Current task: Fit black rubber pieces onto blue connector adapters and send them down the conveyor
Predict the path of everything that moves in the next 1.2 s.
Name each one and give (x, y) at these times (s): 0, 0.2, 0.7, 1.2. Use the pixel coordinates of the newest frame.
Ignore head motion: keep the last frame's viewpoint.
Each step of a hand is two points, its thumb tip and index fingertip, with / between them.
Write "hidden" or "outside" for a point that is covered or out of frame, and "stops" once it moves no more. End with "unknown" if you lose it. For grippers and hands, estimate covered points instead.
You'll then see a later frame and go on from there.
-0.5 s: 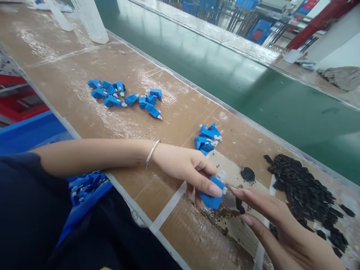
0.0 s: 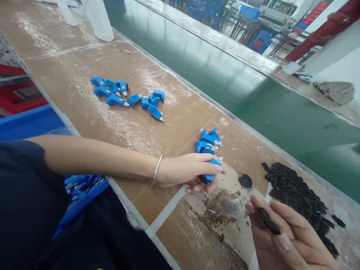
blue connector adapter: (211, 170) (217, 174) (217, 186) (215, 186)
black rubber piece: (262, 213) (274, 214) (250, 211) (242, 211)
left hand: (228, 168)/(225, 177) (223, 162)/(234, 179) (238, 186)/(224, 188) (236, 190)/(225, 188)

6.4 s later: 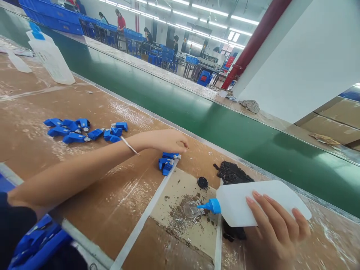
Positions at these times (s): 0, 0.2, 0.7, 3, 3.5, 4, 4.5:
white glue bottle with blue nozzle: (259, 203) (262, 204) (266, 205) (304, 228) stops
blue connector adapter: hidden hidden hidden (168, 159) (168, 156) (179, 169) (180, 199)
left hand: (186, 151)/(188, 153) (177, 158)/(179, 158) (174, 162)/(176, 162) (168, 164)/(172, 159) (170, 159)/(174, 155) (180, 173)/(183, 161) (182, 206)/(191, 198)

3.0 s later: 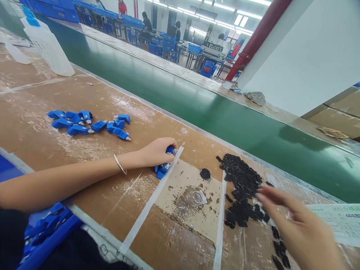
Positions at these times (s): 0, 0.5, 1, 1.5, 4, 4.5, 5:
blue connector adapter: (170, 151) (170, 148) (181, 158) (180, 185) (169, 209) (182, 191) (165, 140)
black rubber piece: hidden hidden (227, 200) (223, 200) hidden (187, 187) hidden
left hand: (170, 156)/(175, 151) (172, 151)/(177, 147) (184, 164)/(186, 152) (185, 195)/(194, 188) (177, 204)/(198, 178) (176, 179)/(196, 179) (160, 139)/(160, 139)

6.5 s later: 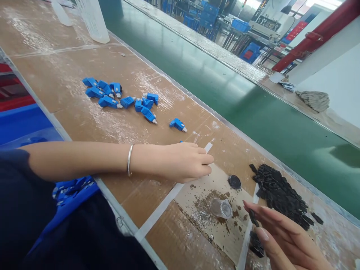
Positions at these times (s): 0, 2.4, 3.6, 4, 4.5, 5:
blue connector adapter: hidden (216, 227) (157, 113) stops
left hand: (198, 173)/(199, 172) (230, 248)/(220, 203) (197, 147)/(190, 148) (192, 153)/(196, 153) (186, 156)/(189, 156) (186, 157)/(187, 158)

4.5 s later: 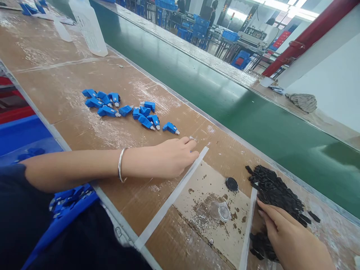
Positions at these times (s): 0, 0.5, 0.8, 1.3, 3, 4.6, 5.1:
blue connector adapter: hidden hidden (211, 171) (206, 175) (214, 234) (212, 238) (213, 238)
black rubber piece: hidden hidden (259, 208) (234, 217) hidden hidden hidden
left hand: (184, 161)/(187, 161) (184, 162)/(185, 163) (213, 169)/(211, 169) (217, 179)/(211, 182) outside/(230, 215) outside/(229, 224) outside/(232, 217)
right hand: (271, 219)/(254, 205) (269, 214)/(260, 205) (261, 215)/(254, 203) (241, 226)/(238, 210) unknown

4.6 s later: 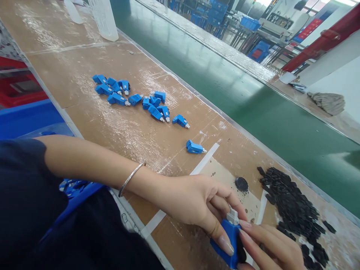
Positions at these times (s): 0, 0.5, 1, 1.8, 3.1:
blue connector adapter: (228, 240) (230, 240) (212, 169) hidden (184, 121)
blue connector adapter: (195, 148) (195, 148) (195, 148) (195, 148) (216, 166)
left hand: outside/(242, 224) outside/(246, 218) (232, 174)/(231, 171) (190, 125)/(188, 126) (222, 165)/(225, 164)

